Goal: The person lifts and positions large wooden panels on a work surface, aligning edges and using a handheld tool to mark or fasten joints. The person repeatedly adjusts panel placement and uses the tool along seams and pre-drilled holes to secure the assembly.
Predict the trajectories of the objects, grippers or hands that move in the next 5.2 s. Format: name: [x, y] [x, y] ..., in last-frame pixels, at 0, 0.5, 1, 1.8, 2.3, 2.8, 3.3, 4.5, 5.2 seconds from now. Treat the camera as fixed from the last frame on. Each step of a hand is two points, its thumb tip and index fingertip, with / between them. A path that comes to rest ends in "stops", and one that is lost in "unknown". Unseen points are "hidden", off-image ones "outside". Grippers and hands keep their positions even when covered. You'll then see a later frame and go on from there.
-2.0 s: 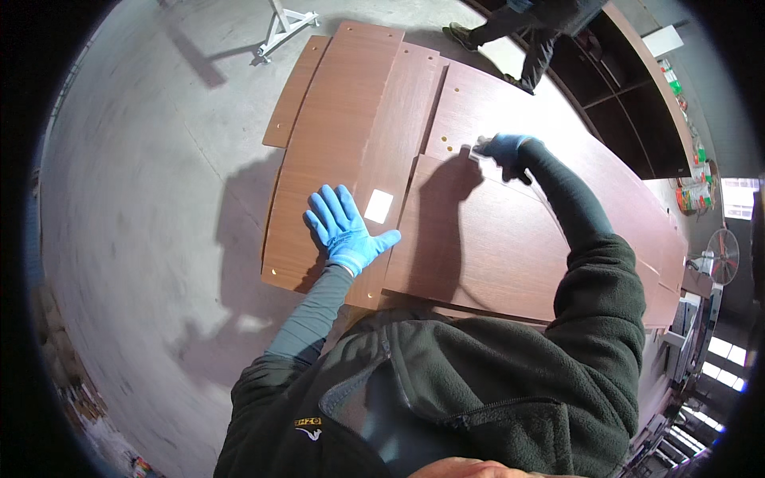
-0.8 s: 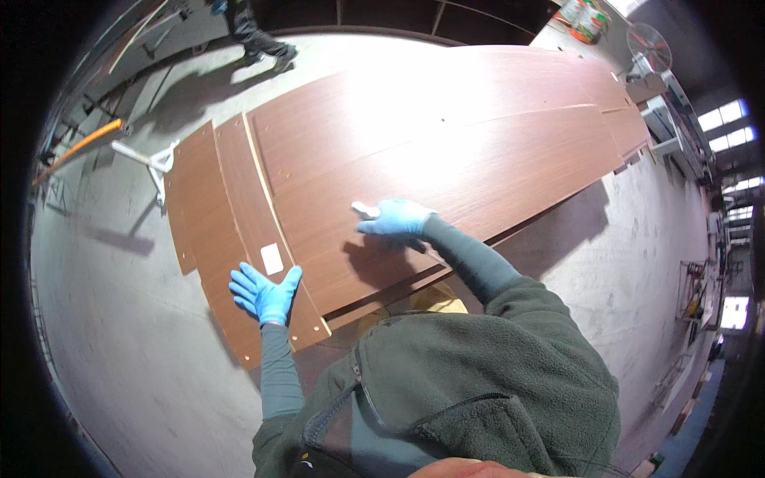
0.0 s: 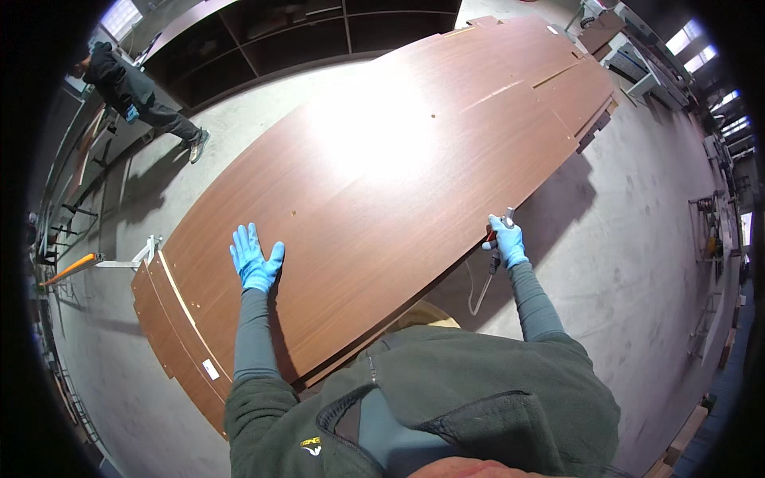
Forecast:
handheld pneumatic tool with hose: [502, 227] [497, 218] [495, 205] [517, 121] [528, 118] [509, 78] [509, 82] [461, 223] [449, 275]
right hand: [491, 217]/[490, 226] [491, 204]/[490, 212] [484, 209]/[490, 214] [509, 121]/[515, 131] [525, 118]/[537, 120] [501, 78]/[505, 83] [503, 85]/[507, 87] [459, 230]/[460, 223] [450, 286]/[443, 272]

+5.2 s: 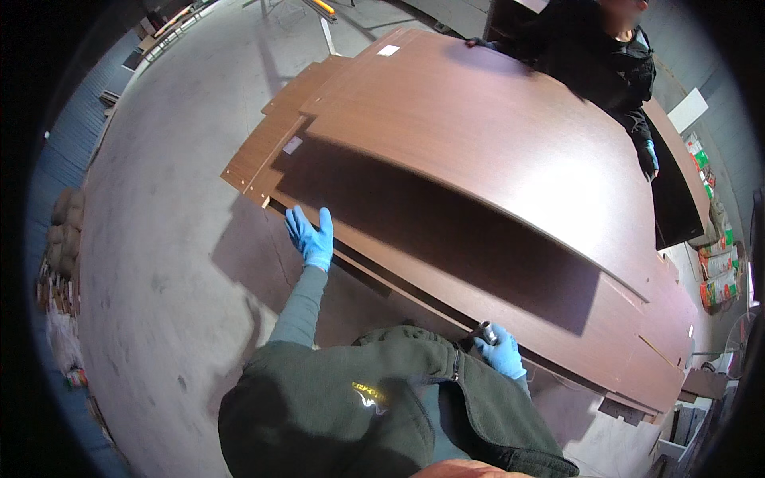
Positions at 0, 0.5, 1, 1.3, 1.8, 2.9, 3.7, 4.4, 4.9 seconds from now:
handheld pneumatic tool with hose: [482, 335] [469, 352] [483, 359] [530, 334] [530, 290] [532, 289] [521, 277] [529, 286] [529, 286]
left hand: [326, 212]/[296, 208] [307, 221]/[297, 232] [330, 228]/[315, 243] [375, 225]/[341, 207] [402, 235]/[379, 210] [410, 237]/[381, 208] [447, 258]/[441, 215] [454, 255]/[456, 220] [454, 254]/[455, 219]
right hand: [474, 340]/[482, 329] [463, 365]/[470, 344] [479, 370]/[483, 352] [521, 335]/[524, 325] [517, 289]/[531, 278] [522, 286]/[537, 276] [510, 279]/[526, 272] [522, 283]/[522, 282] [522, 284]/[521, 282]

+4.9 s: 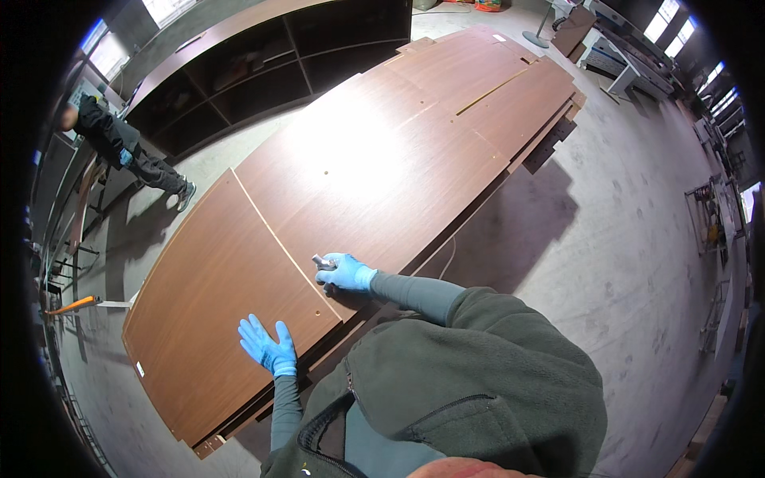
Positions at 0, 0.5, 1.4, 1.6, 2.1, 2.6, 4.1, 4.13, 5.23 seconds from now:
handheld pneumatic tool with hose: [324, 266] [339, 265] [339, 258] [335, 262] [332, 264] [447, 196] stops
left hand: [279, 324]/[249, 315] [290, 320]/[257, 313] [288, 317]/[256, 312] [289, 319]/[256, 312] [283, 323]/[252, 315] [367, 272]/[330, 260] [319, 366]/[317, 366] [316, 367]/[318, 365] [368, 269]/[322, 279]
right hand: [316, 276]/[319, 272] [329, 271]/[329, 267] [332, 262]/[332, 262] [329, 267]/[329, 266] [328, 270]/[327, 268] [433, 197]/[432, 200] [442, 193]/[441, 193] stops

